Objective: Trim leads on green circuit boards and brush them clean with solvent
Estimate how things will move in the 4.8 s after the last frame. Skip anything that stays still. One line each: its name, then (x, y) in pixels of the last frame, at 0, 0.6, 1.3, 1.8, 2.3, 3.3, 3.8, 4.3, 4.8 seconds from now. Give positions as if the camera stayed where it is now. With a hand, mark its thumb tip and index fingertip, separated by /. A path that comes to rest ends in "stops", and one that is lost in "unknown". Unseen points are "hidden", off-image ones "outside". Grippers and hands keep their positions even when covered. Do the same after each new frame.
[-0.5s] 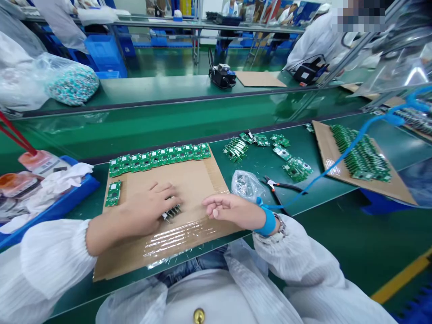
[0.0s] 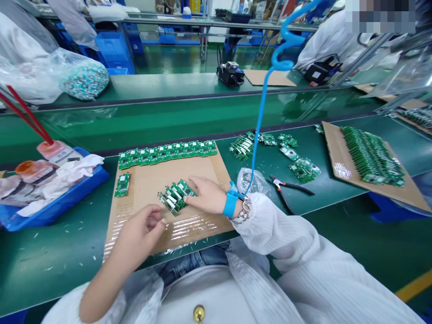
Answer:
black cutting pliers with orange collars: (284, 190) (284, 190) (284, 190) (280, 185) (309, 214) (280, 207) (276, 202) (270, 200) (284, 194)
stack of green circuit boards: (175, 196) (168, 199) (165, 194) (171, 199) (179, 206) (250, 199) (254, 194) (249, 194) (256, 194)
left hand: (165, 219)/(162, 211) (179, 204)/(166, 201) (174, 198)/(159, 196) unknown
right hand: (184, 199)/(183, 184) (173, 198)/(176, 183) (263, 202)/(256, 184) (278, 203)/(287, 176) (309, 214)/(281, 210) (286, 216)/(287, 186) (282, 208)/(281, 184) (281, 210)/(273, 189) (292, 208)/(287, 182)

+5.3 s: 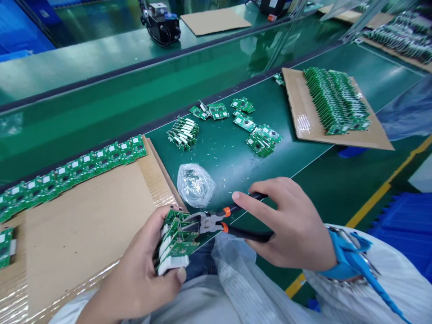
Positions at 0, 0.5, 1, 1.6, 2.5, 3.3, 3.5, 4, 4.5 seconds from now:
black cutting pliers with orange collars: (228, 221) (223, 225) (220, 223) (215, 216) (221, 226) (217, 227) (217, 226) (211, 225) (214, 213)
stack of green circuit boards: (177, 240) (178, 241) (180, 240) (182, 233) (170, 255) (175, 255) (176, 251) (183, 250) (188, 232)
left hand: (185, 259)/(179, 209) (186, 257)/(182, 213) (200, 255)/(183, 211) (196, 237)/(185, 212) (183, 270)/(176, 219) (185, 269)/(180, 225) (187, 266)/(181, 223) (192, 265)/(186, 217) (199, 243)/(197, 215)
right hand: (245, 222)/(233, 196) (241, 223)/(228, 199) (238, 219)/(227, 203) (232, 221)/(221, 199) (241, 226)/(228, 200) (243, 223)/(224, 204) (241, 221)/(224, 204) (236, 223)/(220, 202) (236, 226)/(217, 201)

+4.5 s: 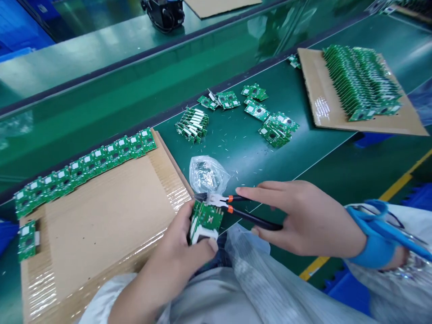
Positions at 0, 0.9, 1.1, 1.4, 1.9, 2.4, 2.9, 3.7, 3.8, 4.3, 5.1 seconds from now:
black cutting pliers with orange collars: (234, 205) (247, 210) (253, 213) (262, 211) (248, 217) (240, 215) (235, 210) (230, 208) (231, 206) (245, 190) (239, 212)
stack of green circuit boards: (205, 224) (202, 237) (203, 240) (201, 248) (196, 254) (199, 249) (199, 243) (200, 241) (203, 236) (199, 238) (195, 265)
left hand: (218, 235)/(213, 208) (209, 253)/(206, 204) (207, 257)/(205, 207) (205, 265)/(201, 212) (202, 269)/(196, 216) (210, 266)/(201, 212) (214, 258)/(199, 208) (210, 252)/(200, 207) (212, 249)/(201, 205) (209, 258)/(202, 206) (205, 288)/(197, 219)
right hand: (255, 218)/(234, 193) (268, 214)/(253, 187) (275, 213)/(259, 189) (278, 212)/(266, 185) (265, 214)/(258, 191) (257, 215)/(252, 193) (254, 207)/(247, 196) (247, 211)/(235, 192) (250, 210)/(234, 191) (262, 204)/(247, 173) (254, 213)/(241, 190)

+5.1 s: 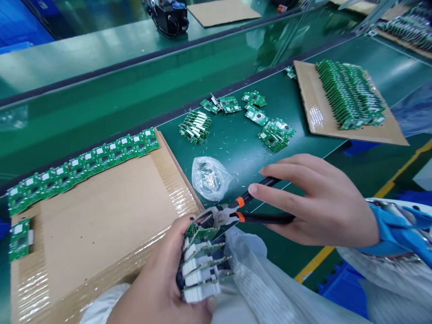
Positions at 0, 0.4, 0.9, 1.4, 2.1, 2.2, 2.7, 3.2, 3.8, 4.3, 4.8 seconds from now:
black cutting pliers with orange collars: (244, 210) (244, 208) (249, 163) (242, 164) stops
stack of green circuit boards: (201, 261) (199, 257) (158, 238) (117, 260) (5, 307) outside outside outside (2, 272) outside outside
small green circuit board: hidden hidden hidden hidden outside outside (30, 239) (20, 246) (14, 246) outside outside
left hand: (211, 285)/(203, 216) (205, 277)/(200, 212) (168, 239)/(153, 210) unknown
right hand: (257, 211)/(247, 188) (262, 210)/(248, 187) (253, 176)/(257, 155) (118, 297)/(134, 268) (19, 308)/outside (48, 266)/(33, 276) (62, 230)/(60, 223) (55, 232)/(54, 214) (50, 226)/(44, 211) outside (66, 216)/(68, 202)

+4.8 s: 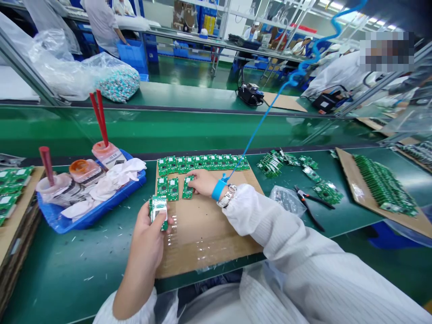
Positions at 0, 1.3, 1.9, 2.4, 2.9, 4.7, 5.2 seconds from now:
stack of green circuit boards: (159, 212) (170, 213) (166, 214) (169, 215) (176, 216) hidden hidden
left hand: (169, 205)/(163, 202) (182, 214)/(172, 196) (173, 213)/(169, 203) (176, 215)/(171, 202) (186, 217)/(181, 201) unknown
right hand: (189, 184)/(184, 177) (166, 215)/(170, 205) (199, 186)/(192, 175) (197, 184)/(194, 172) (176, 217)/(174, 214) (316, 208)/(326, 189) (304, 214)/(309, 190)

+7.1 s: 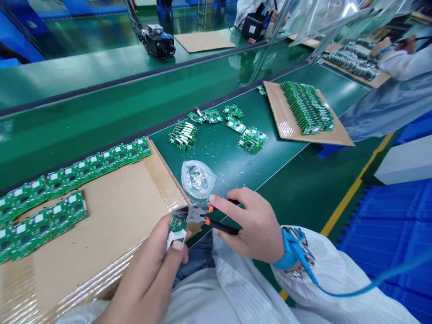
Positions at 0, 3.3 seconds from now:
left hand: (183, 233)/(189, 223) outside

